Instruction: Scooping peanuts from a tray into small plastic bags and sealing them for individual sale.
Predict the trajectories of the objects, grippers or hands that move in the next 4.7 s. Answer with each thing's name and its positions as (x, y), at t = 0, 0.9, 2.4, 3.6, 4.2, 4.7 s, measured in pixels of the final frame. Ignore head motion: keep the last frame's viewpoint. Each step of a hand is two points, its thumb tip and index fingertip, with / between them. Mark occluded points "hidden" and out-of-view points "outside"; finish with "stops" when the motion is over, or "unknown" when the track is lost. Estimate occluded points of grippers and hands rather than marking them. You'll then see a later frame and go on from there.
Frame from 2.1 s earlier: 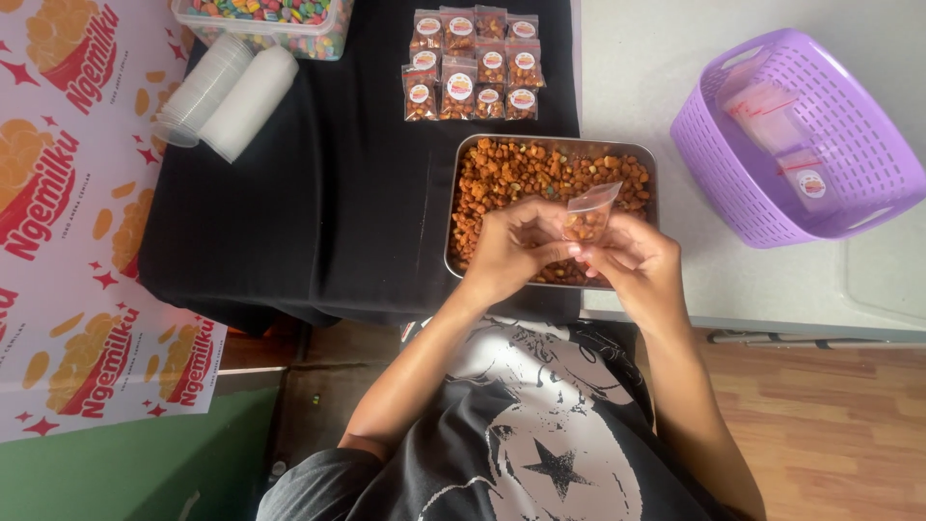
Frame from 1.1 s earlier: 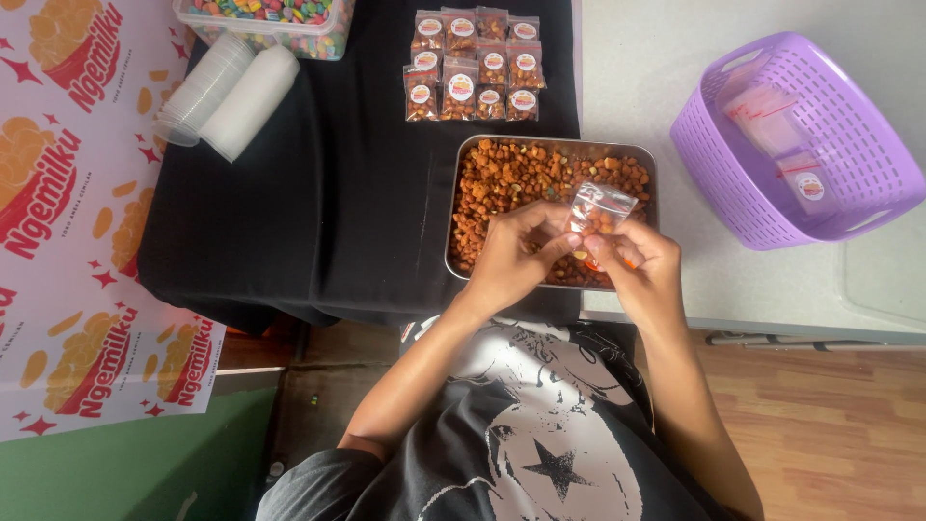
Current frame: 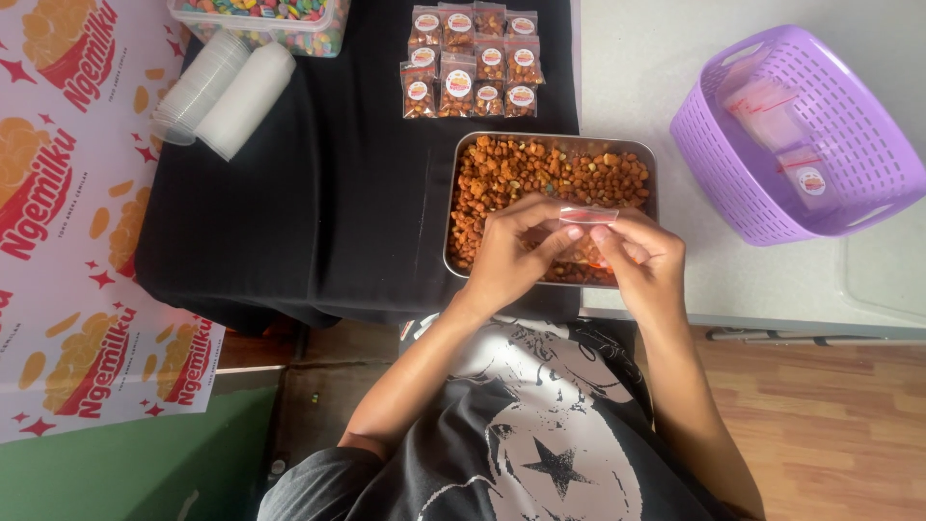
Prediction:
peanut-filled zip bag: (587, 232) (590, 237) (587, 243) (590, 210) (485, 123) (433, 39)
left hand: (587, 227)/(585, 207) (587, 232)/(581, 219) (570, 227)/(568, 232) (591, 246)/(579, 174) (489, 155)/(473, 152) (484, 79)/(488, 46)
right hand: (586, 227)/(582, 216) (578, 232)/(584, 220) (608, 244)/(610, 247) (591, 241)/(601, 223) (701, 207)/(712, 194) (708, 249)/(713, 239)

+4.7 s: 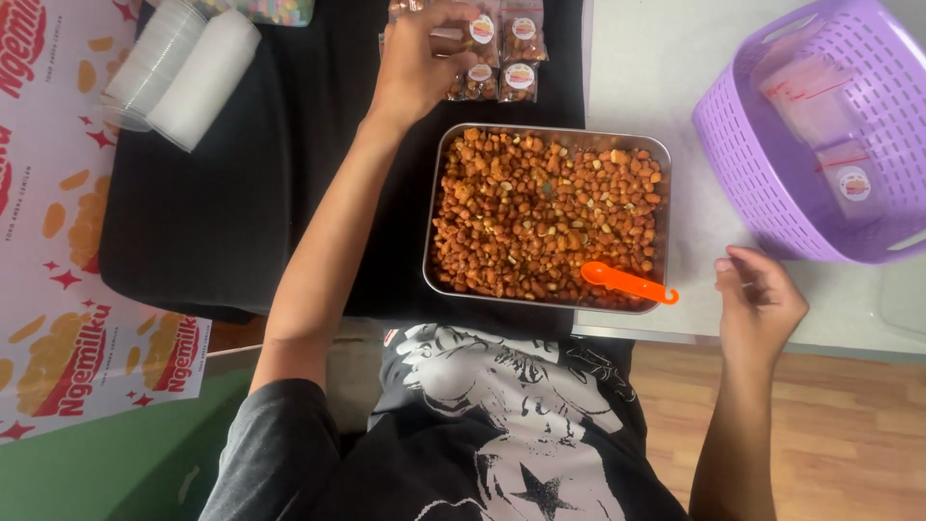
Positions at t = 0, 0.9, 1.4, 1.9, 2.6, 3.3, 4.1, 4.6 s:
empty zip bag with round sticker: (849, 178) (849, 178) (849, 178) (843, 171) (913, 135) (539, 247) (537, 251) (525, 260)
left hand: (474, 58)/(478, 18) (469, 74)/(470, 57) (453, 113)/(451, 78) (386, 174)/(377, 146) (408, 180)/(399, 155) (537, 236)/(543, 223) (548, 248)/(557, 230) (551, 261)/(535, 249)
right hand: (724, 260)/(731, 249) (709, 261)/(719, 253) (870, 199)/(885, 190) (845, 184)/(825, 168) outside/(914, 145) (542, 248)/(545, 232) (555, 252)/(573, 219) (543, 262)/(539, 252)

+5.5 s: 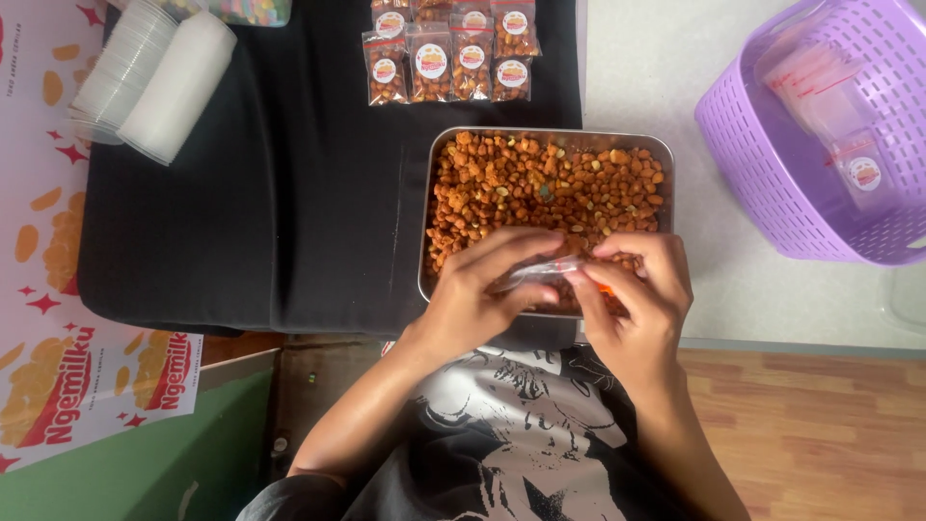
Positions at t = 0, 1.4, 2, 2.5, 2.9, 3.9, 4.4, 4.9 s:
empty zip bag with round sticker: (541, 272) (533, 271) (539, 289) (539, 290) (503, 249) (432, 209) (403, 199) (414, 211)
orange plastic scoop: (611, 291) (611, 291) (611, 291) (611, 291) (611, 291) (590, 264) (578, 182) (542, 193)
left hand: (561, 298)/(565, 240) (550, 310)/(559, 238) (547, 310)/(567, 265) (561, 339)/(568, 256) (520, 286)/(512, 218) (454, 242)/(437, 179) (425, 231)/(404, 166) (432, 241)/(419, 182)
right hand: (573, 262)/(581, 275) (559, 300)/(567, 301) (559, 294)/(549, 307) (558, 297)/(564, 314) (644, 255)/(660, 253) (629, 266)/(596, 246) (586, 181)/(598, 173) (553, 191)/(557, 186)

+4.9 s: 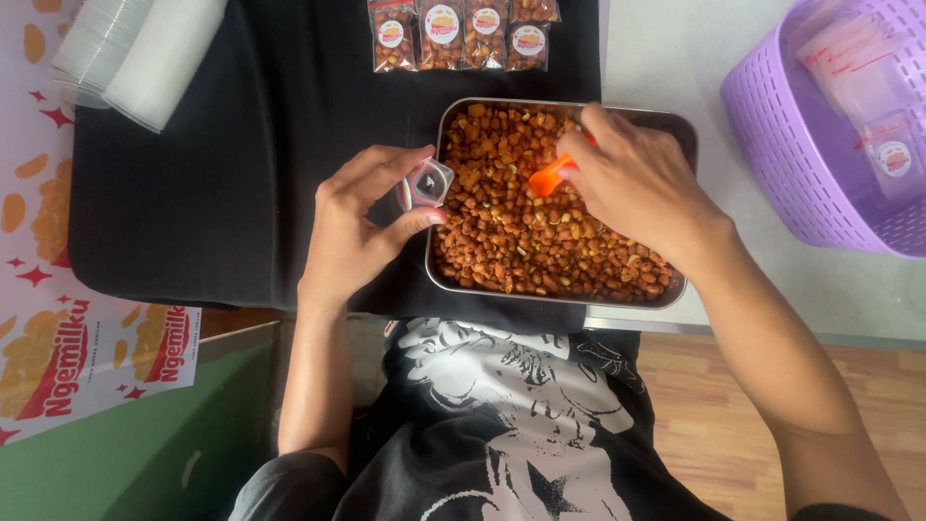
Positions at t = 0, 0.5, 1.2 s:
empty zip bag with round sticker: (425, 185) (442, 189) (468, 202)
left hand: (445, 218)/(431, 154) (462, 224)/(448, 160) (493, 232)/(472, 171)
right hand: (571, 167)/(575, 161) (553, 193)/(556, 186) (571, 181)/(568, 169)

